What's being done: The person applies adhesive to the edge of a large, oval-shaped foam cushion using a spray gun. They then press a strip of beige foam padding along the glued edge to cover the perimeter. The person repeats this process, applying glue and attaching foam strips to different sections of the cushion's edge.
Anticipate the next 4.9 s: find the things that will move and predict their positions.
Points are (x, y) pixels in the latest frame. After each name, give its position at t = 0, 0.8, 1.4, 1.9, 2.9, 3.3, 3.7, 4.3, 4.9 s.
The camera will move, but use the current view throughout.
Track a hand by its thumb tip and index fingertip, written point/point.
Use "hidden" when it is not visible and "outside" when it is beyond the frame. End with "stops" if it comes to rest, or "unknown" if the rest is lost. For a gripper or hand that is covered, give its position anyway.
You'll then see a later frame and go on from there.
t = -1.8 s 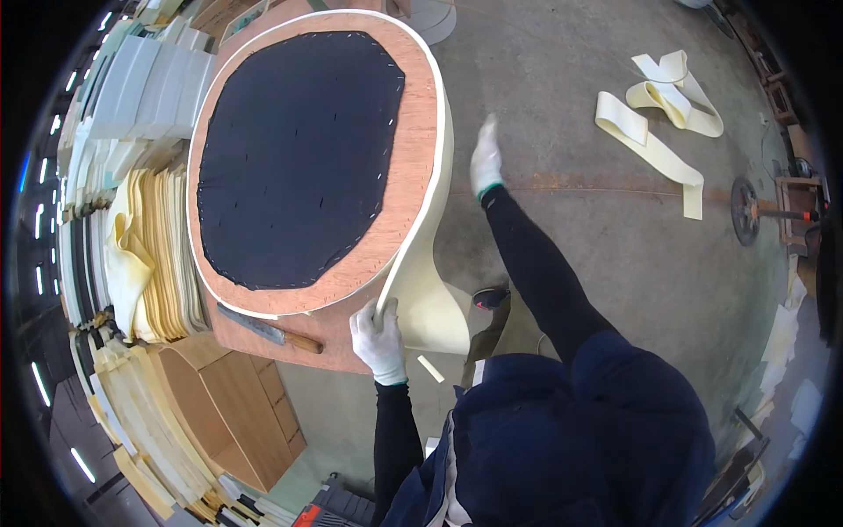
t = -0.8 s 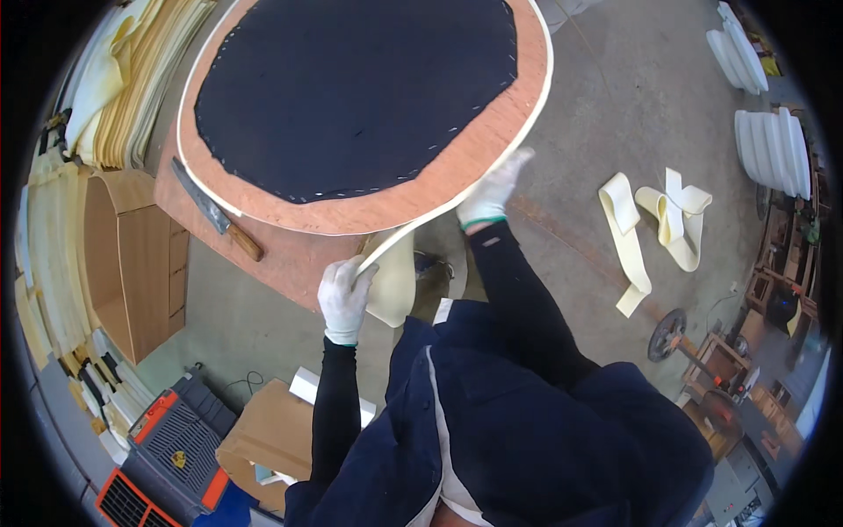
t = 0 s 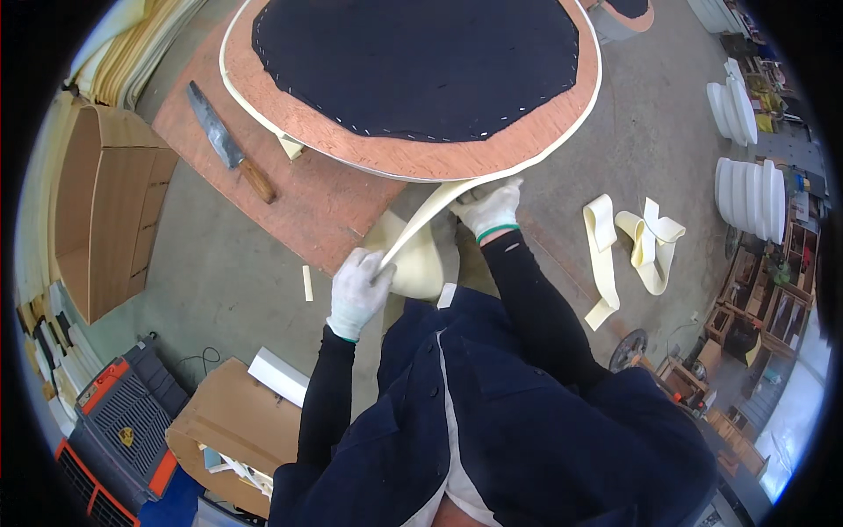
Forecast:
oval wooden cushion frame with black fabric: (415, 63) (415, 63) (416, 44) (437, 61) (431, 46) stops
long beige foam strip: (419, 237) (406, 221) (562, 105) stops
spray gun with green stand: hidden outside outside outside outside outside outside (665, 43) (661, 200)
left hand: (389, 270)/(384, 255) (363, 232)/(358, 216) (194, 54)/(218, 51) (173, 114)/(214, 101) (392, 268)/(376, 256) (539, 250)/(523, 249) (543, 255)/(537, 255) (557, 341)/(551, 342) (512, 370)/(513, 369)
right hand: (519, 173)/(481, 163) (450, 233)/(437, 216) (599, 114)/(574, 98) (612, 47)/(612, 48) outside (623, 72)/(628, 63) outside (671, 36)/(663, 35) (661, 200)/(660, 191)

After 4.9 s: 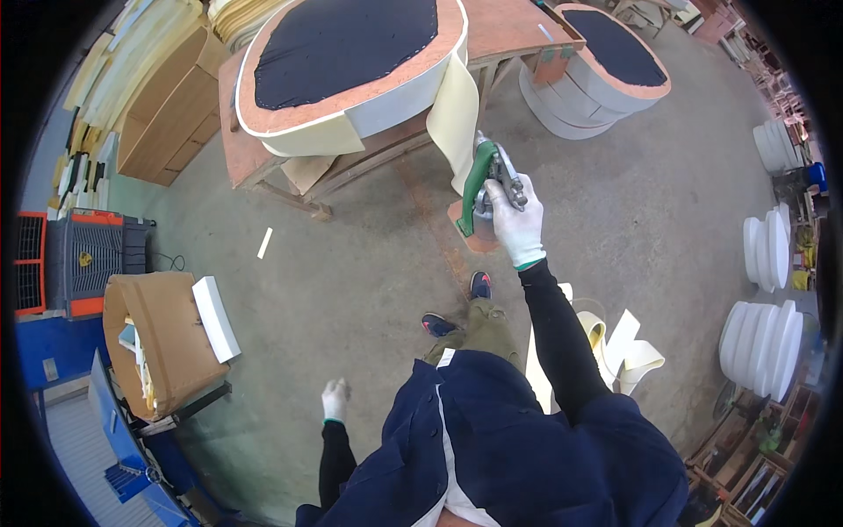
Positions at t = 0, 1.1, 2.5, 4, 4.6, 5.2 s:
spray gun with green stand: (490, 184) (446, 223) (482, 212) (493, 211) (535, 30) (504, 6)
left hand: (341, 379)/(345, 383) (361, 400)/(365, 401) (354, 393)/(359, 394) (366, 361)/(369, 366) (467, 155)/(423, 165) (464, 172)/(427, 178)
right hand: (489, 184)/(497, 179) (442, 231)/(451, 222) (480, 215)/(490, 211) (494, 216)/(502, 208) (537, 29)/(544, 27) (488, 85)/(497, 64)

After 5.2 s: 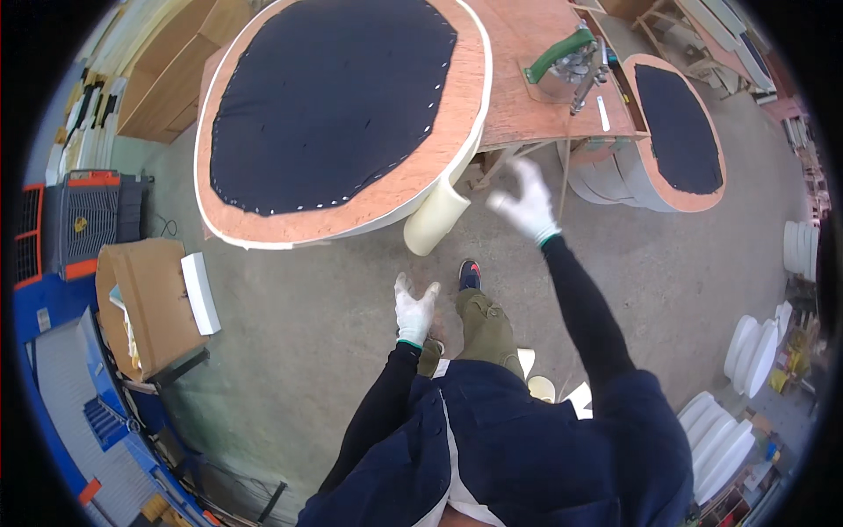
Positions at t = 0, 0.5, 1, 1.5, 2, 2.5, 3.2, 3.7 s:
long beige foam strip: (437, 215) (407, 251) (374, 244) (376, 273) (371, 273) (351, 266) (325, 255) (315, 249)
left hand: (438, 286)/(400, 274) (427, 335)/(379, 301) (374, 290)/(349, 276) (337, 319)/(332, 301) (337, 328)/(331, 312) (317, 308)/(311, 293) (299, 275)/(294, 260) (300, 267)/(294, 251)
right hand: (498, 188)/(521, 153) (413, 264)/(430, 244) (362, 257)/(383, 241) (440, 236)/(449, 219) (448, 183)/(466, 163) (442, 185)/(463, 165) (420, 206)/(448, 186) (395, 220)/(428, 205)

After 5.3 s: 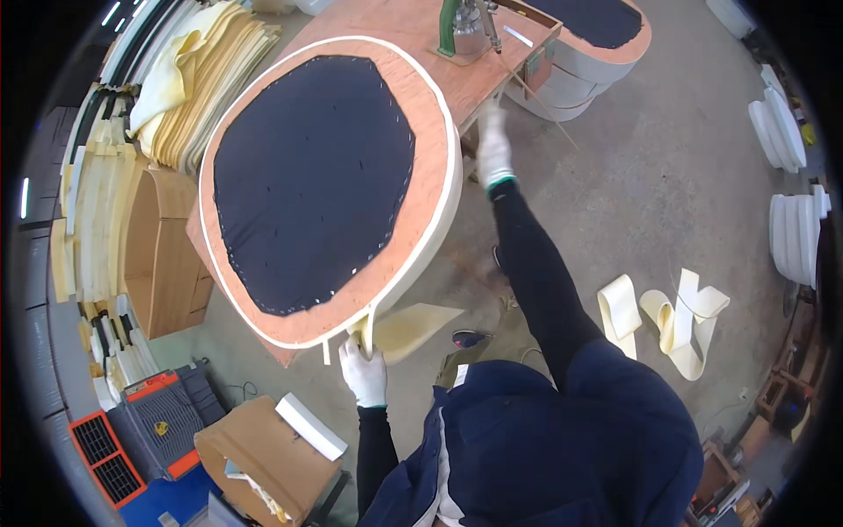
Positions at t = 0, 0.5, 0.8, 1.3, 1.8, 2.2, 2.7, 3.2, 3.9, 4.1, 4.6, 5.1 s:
long beige foam strip: (395, 300) (397, 312) (409, 300) (359, 290) (401, 324) (397, 316) (440, 316) (415, 303) (389, 306) (376, 300) (366, 300) (366, 299)
long knife with wooden handle: hidden hidden hidden hidden hidden (196, 314) (220, 257) (218, 301) (398, 335) (393, 339) (405, 345) (408, 350)
left hand: (373, 347)/(355, 335) (365, 360)/(346, 352) (371, 371)/(352, 364) (320, 398)/(320, 391) (339, 364)/(337, 353) (364, 351)/(358, 344) (390, 352)/(387, 340) (382, 342)/(376, 330) (363, 325)/(347, 320) (355, 319)/(339, 317) (343, 320)/(329, 314) (340, 319)/(325, 311)
right hand: (495, 122)/(478, 111) (462, 122)/(469, 113) (472, 176)/(470, 173) (463, 208)/(469, 205) (547, 189)/(550, 179) (340, 260)/(326, 251) (247, 282)/(245, 257) (186, 307)/(195, 303) (462, 338)/(455, 320) (448, 324)/(441, 308) (438, 307)/(430, 298) (427, 306)/(423, 299)

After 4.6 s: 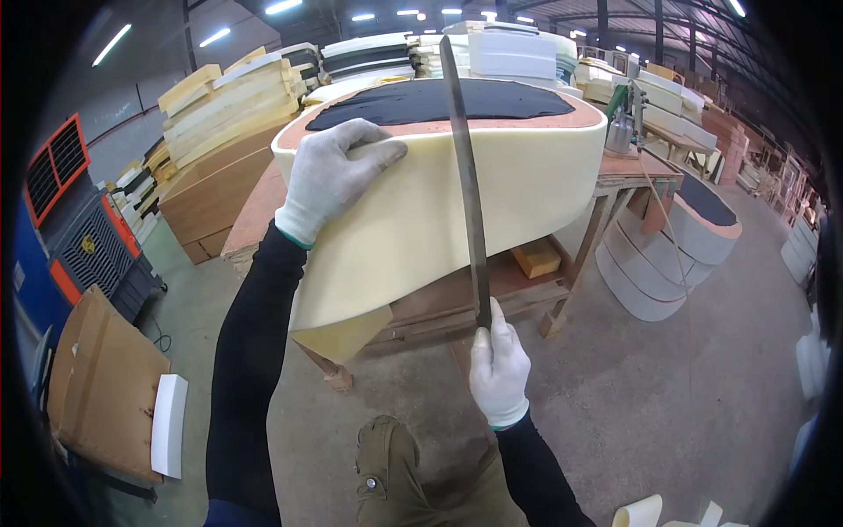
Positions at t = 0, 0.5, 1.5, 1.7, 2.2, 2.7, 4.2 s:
long beige foam strip: (421, 211) (423, 208) (456, 192) (509, 178) stops
long knife with wooden handle: (470, 204) (468, 212) (468, 316) (492, 371) (587, 417) (547, 508) (547, 508)
short beige foam offcut: hidden hidden hidden (403, 276) (322, 447) (338, 475) (338, 475)
left hand: (398, 150)/(386, 145) (398, 144)/(387, 138) (398, 143)/(391, 135) (353, 182)/(346, 168) (278, 442)/(268, 423) (452, 278)/(445, 265) (425, 226)/(427, 181)
right hand: (486, 336)/(492, 300) (470, 328)/(483, 293) (472, 399)/(478, 378) (484, 447)/(491, 427) (574, 468)/(587, 452) (571, 401)/(583, 387) (435, 253)/(447, 249)

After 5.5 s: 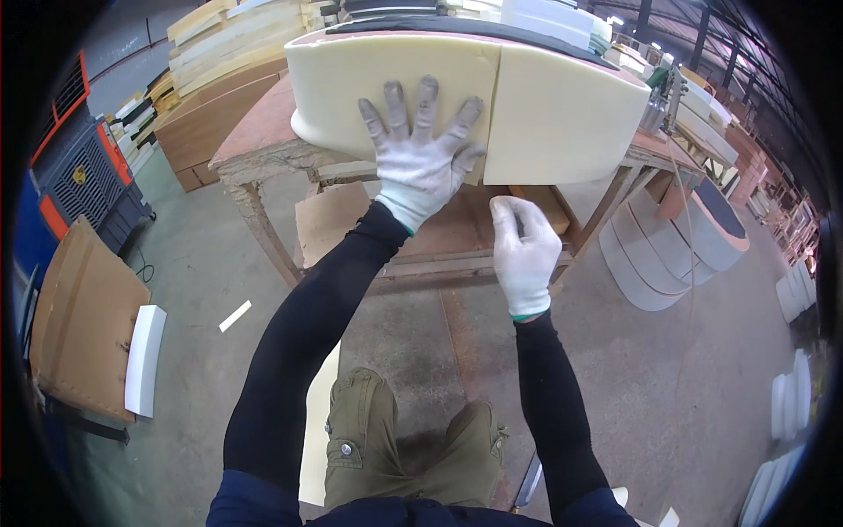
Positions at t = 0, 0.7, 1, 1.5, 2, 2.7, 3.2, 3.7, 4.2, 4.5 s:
long beige foam strip: (540, 116) (540, 116) (529, 119) (526, 110) (525, 118) (516, 127) (514, 122) (508, 124) (514, 109) (515, 106)
left hand: (480, 150)/(475, 103) (500, 188)/(458, 173) (502, 178)/(495, 182) (556, 204)/(549, 197) (543, 207)/(533, 202) (510, 197)/(503, 192) (521, 209)/(508, 201) (504, 202)/(492, 196) (489, 188)/(490, 184) (488, 184)/(490, 178)
right hand: (499, 202)/(501, 199) (551, 108)/(558, 98) (549, 116)/(557, 103) (505, 98)/(528, 76) (534, 90)/(522, 59) (516, 108)/(516, 73) (519, 114)/(521, 88) (508, 117)/(504, 91) (507, 140)/(500, 112) (503, 146)/(496, 121)

